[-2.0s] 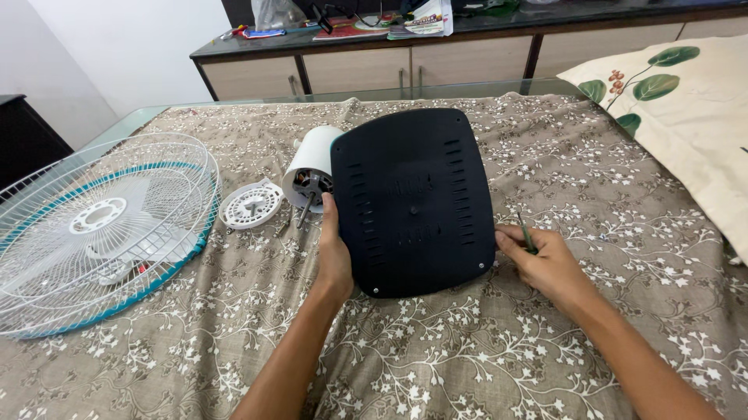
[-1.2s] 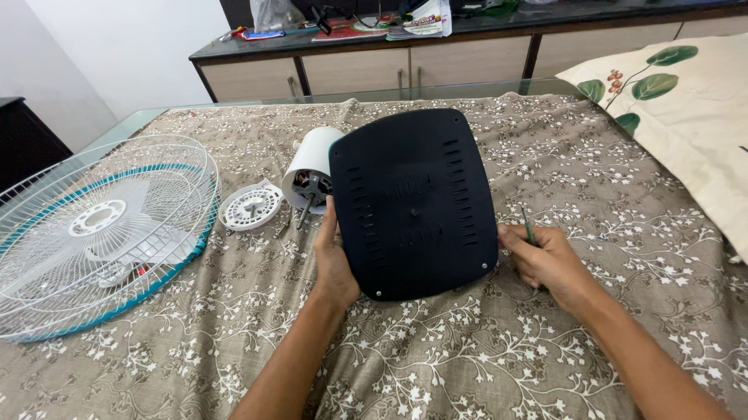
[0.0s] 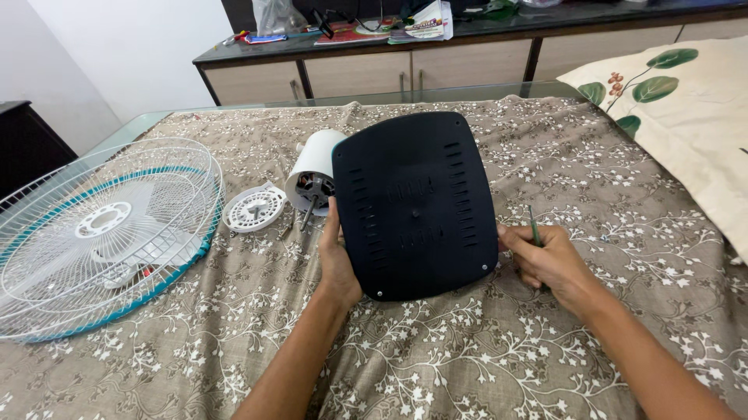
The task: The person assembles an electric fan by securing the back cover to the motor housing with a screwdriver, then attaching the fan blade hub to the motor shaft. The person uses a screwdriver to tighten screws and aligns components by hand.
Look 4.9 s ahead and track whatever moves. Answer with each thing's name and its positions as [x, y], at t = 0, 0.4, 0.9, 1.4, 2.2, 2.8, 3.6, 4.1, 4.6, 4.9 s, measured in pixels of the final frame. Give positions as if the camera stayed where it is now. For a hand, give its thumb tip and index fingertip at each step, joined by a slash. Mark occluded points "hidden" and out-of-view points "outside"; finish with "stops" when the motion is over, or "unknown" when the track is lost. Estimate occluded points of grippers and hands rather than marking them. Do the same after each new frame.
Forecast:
green screwdriver: [535, 233] [523, 242] [517, 238] [511, 234] [508, 233] [508, 248] [539, 271] stops
small silver screw: hidden hidden hidden hidden hidden hidden hidden hidden [490, 143] [456, 132]
left hand: [330, 200]/[377, 199] [388, 213]/[360, 200] [401, 213]/[362, 191] [410, 216]/[368, 193] [410, 213]/[368, 193] [398, 215]/[360, 194] [394, 214]/[356, 193] [390, 213]/[353, 193] [388, 211]/[347, 194] [389, 208]/[350, 187]
right hand: [501, 231]/[496, 254] [488, 243]/[489, 235] [471, 250]/[487, 242] [460, 237]/[479, 234] [456, 238]/[481, 235] [483, 242]/[496, 233] [603, 245]/[610, 222] [612, 237]/[612, 232] [496, 154]/[492, 134] [461, 136]/[458, 123]

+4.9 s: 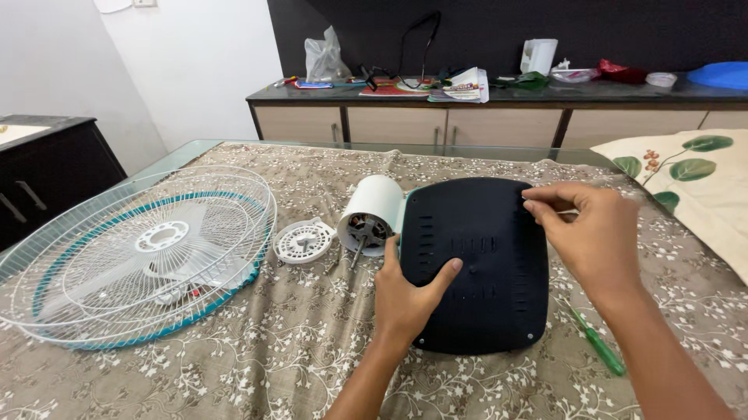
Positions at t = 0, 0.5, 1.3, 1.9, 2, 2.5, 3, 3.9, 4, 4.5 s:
green screwdriver: [596, 341] [596, 341] [596, 341] [596, 341] [596, 341] [596, 341] [618, 285] [612, 173] [616, 172] [611, 179]
right hand: [529, 204]/[526, 192] [536, 201]/[536, 189] [528, 200]/[533, 197] [530, 199]/[530, 201] [533, 192]/[530, 198] [575, 242]/[581, 241] [609, 300]/[625, 298] [589, 191]/[582, 172] [590, 192]/[582, 172] [587, 201]/[577, 183]

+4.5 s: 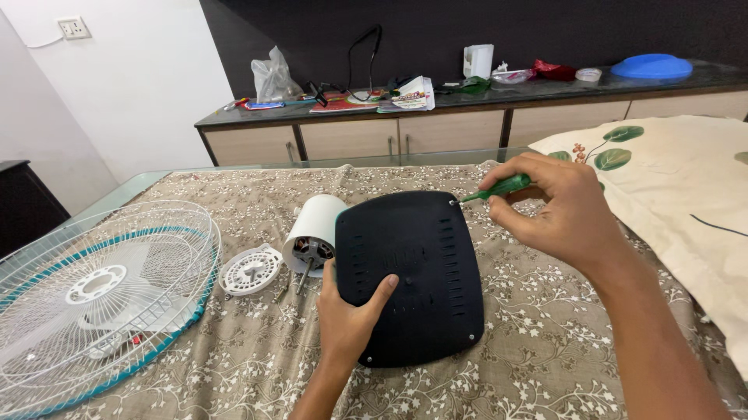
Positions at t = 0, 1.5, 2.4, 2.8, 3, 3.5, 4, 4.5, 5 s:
green screwdriver: [501, 187] [483, 211] [476, 202] [486, 206] [478, 207] [473, 203] [470, 203] [473, 202] [473, 210]
right hand: [495, 206]/[485, 190] [483, 217]/[485, 209] [478, 212]/[485, 194] [473, 195]/[497, 205] [470, 212]/[495, 202] [477, 210]/[493, 204] [472, 200]/[504, 196] [480, 194]/[502, 196] [482, 217]/[504, 201]

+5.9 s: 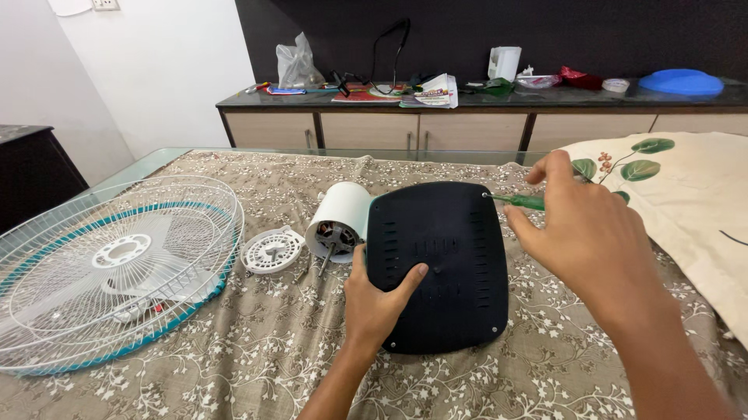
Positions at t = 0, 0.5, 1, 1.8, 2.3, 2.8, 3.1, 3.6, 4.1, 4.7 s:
green screwdriver: [525, 201] [531, 199] [529, 200] [533, 198] [540, 198] [512, 189] [510, 189] [511, 190] [496, 190] [495, 191]
left hand: [424, 268]/[390, 249] [424, 267]/[389, 249] [425, 267]/[390, 250] [399, 250]/[365, 210] [402, 248]/[387, 210] [395, 247]/[402, 225] [402, 248]/[406, 230] [398, 255]/[405, 229] [400, 263]/[404, 236] [398, 261]/[408, 242]
right hand: [514, 213]/[541, 197] [516, 205]/[531, 198] [510, 208]/[539, 195] [513, 199]/[528, 198] [514, 198]/[534, 201] [511, 199]/[516, 184] [506, 198]/[517, 192] [502, 201]/[523, 185] [519, 194]/[522, 187] [501, 196]/[530, 198]

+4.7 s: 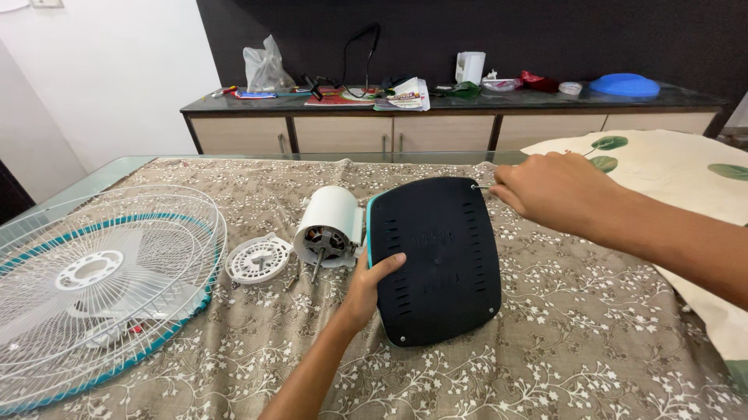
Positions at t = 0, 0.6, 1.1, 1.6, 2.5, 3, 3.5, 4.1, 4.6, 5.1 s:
left hand: [400, 258]/[405, 239] [398, 254]/[397, 236] [397, 254]/[396, 239] [398, 255]/[398, 236] [397, 272]/[399, 238] [396, 271]/[398, 238] [396, 271]/[401, 241] [400, 273]/[391, 236] stops
right hand: [494, 191]/[519, 192] [500, 196]/[508, 186] [505, 197]/[512, 187] [502, 199]/[509, 189] [513, 196]/[517, 197] [493, 190]/[510, 191] [506, 195]/[501, 187] [497, 188]/[505, 195] [515, 187]/[505, 187] [507, 192]/[518, 198]

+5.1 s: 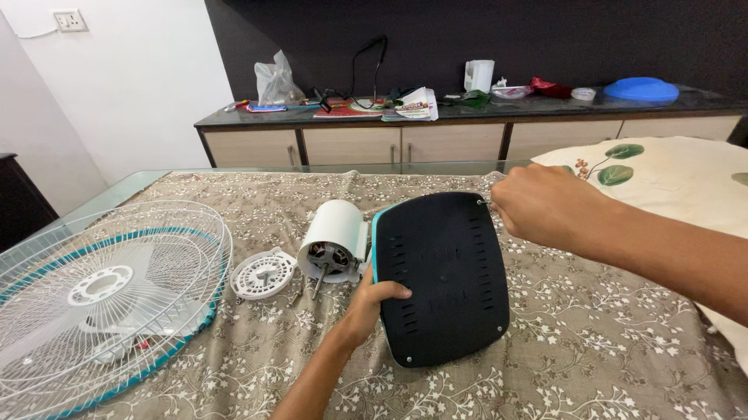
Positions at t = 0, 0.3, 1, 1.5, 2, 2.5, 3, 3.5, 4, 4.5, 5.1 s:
green screwdriver: [489, 201] [489, 202] [526, 276] [537, 306] [552, 325] stops
small silver screw: hidden hidden hidden hidden hidden hidden [560, 276] [388, 218] [378, 223] stops
left hand: [403, 293]/[398, 251] [402, 294]/[407, 250] [405, 289]/[400, 268] [398, 297]/[396, 282] [364, 283]/[391, 280] [365, 279]/[393, 289] [381, 286]/[398, 276] [384, 284]/[394, 275] [376, 281]/[393, 270] stops
right hand: [511, 208]/[524, 214] [498, 207]/[517, 211] [518, 273]/[524, 274] [531, 301]/[545, 296] [619, 294]/[613, 283] [595, 308]/[591, 301] [560, 282]/[563, 270] [395, 223]/[391, 214] [385, 225]/[380, 215] [379, 221]/[378, 216] [381, 224]/[386, 219]

